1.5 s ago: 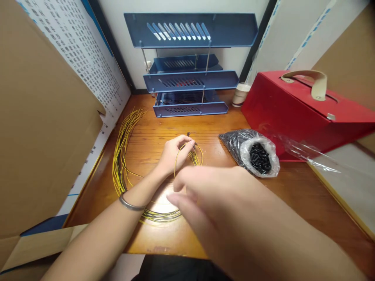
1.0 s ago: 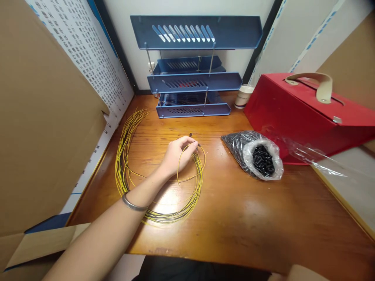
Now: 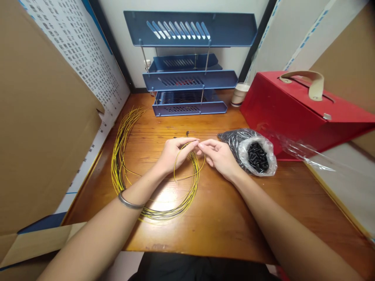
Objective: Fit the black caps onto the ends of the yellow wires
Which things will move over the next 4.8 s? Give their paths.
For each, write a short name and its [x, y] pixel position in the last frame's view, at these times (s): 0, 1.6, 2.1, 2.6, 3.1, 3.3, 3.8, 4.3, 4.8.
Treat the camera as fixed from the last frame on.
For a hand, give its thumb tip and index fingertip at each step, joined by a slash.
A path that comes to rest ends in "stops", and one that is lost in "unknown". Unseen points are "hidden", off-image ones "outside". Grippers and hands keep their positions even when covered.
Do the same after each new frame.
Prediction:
single thin yellow wire: [178, 153] [180, 153] [179, 154] [185, 177] [173, 155] [174, 154] [167, 152] [159, 151] [150, 143]
left hand: [199, 144]/[200, 143] outside unknown
right hand: [198, 144]/[198, 148] [199, 146]/[199, 149] [198, 146]/[198, 149] [199, 145]/[199, 149] [200, 147]/[199, 147] [199, 149]/[195, 146] [198, 149]/[194, 145] [198, 151]/[196, 148] [200, 154]/[197, 151]

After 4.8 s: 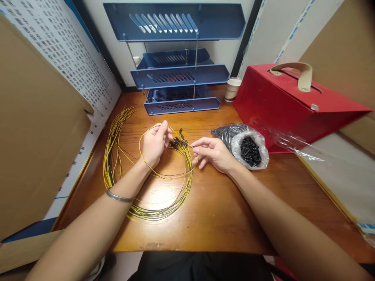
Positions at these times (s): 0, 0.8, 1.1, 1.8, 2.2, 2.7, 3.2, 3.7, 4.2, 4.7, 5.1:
single thin yellow wire: [141, 142] [136, 153] [132, 154] [123, 149] [120, 155] [119, 158] [120, 154] [121, 152] [128, 158] [125, 154] [123, 155]
left hand: [171, 119]/[170, 132] [175, 120]/[177, 139] [186, 129]/[180, 147] [178, 122]/[176, 138] [194, 139]/[187, 151] [191, 134]/[183, 147] [186, 128]/[179, 143] [189, 133]/[179, 146] [194, 149]/[173, 151] [179, 124]/[178, 139] [190, 135]/[186, 147]

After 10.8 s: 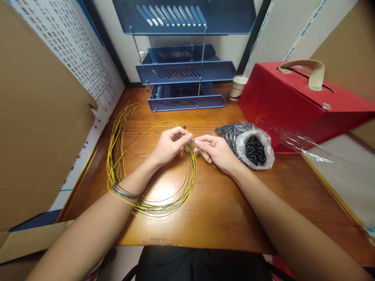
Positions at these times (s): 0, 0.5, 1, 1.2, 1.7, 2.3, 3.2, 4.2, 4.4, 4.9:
single thin yellow wire: [129, 148] [129, 148] [129, 147] [129, 147] [129, 147] [126, 146] [126, 142] [125, 146] [125, 147] [122, 154]
left hand: [196, 135]/[189, 141] [197, 140]/[193, 140] [198, 139]/[193, 141] [198, 139]/[194, 141] [198, 137]/[193, 141] [194, 129]/[188, 135] [183, 121]/[177, 131] [196, 135]/[194, 142] [200, 142]/[200, 148] [185, 170]/[182, 165]
right hand: [193, 141]/[193, 143] [195, 140]/[192, 143] [194, 141]/[191, 144] [194, 141]/[191, 144] [194, 141]/[192, 144] [193, 141]/[192, 144] [210, 138]/[212, 141] [213, 138]/[219, 140] [200, 146]/[198, 144] [218, 134]/[217, 137]

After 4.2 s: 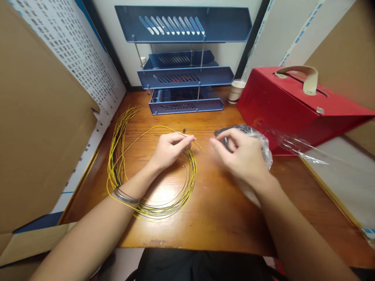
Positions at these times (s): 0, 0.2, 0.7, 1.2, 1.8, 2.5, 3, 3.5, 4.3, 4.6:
single thin yellow wire: [127, 149] [127, 150] [124, 157] [120, 159] [126, 157] [174, 124] [171, 182] [162, 201] [163, 196] [163, 196]
left hand: [196, 138]/[194, 145] [200, 144]/[199, 151] [185, 172]/[182, 167] [175, 174]/[174, 173] [194, 148]/[190, 151] [210, 191]/[202, 196] [186, 136]/[189, 135] [128, 113]/[128, 118] [167, 139]/[167, 141] [166, 142]/[162, 144]
right hand: [212, 141]/[218, 143] [200, 149]/[197, 147] [217, 137]/[216, 140] [214, 139]/[213, 144] [193, 151]/[193, 156] [213, 138]/[215, 141] [198, 165]/[202, 169] [213, 136]/[213, 132] [202, 149]/[205, 135] [208, 144]/[214, 124]

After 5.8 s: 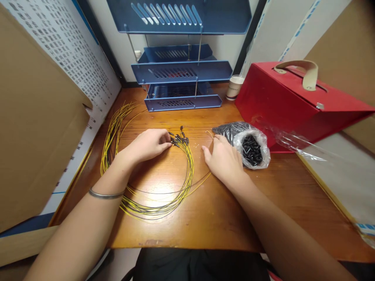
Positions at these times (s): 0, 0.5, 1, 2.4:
small black cap: [171, 141] [172, 140] [170, 137] [191, 135]
left hand: [172, 144]/[169, 144] [171, 143]/[170, 141] [169, 139]/[171, 135] [193, 139]/[193, 132]
right hand: [206, 147]/[210, 143] [190, 154]/[192, 155] [193, 150]/[193, 154] [198, 140]/[196, 142]

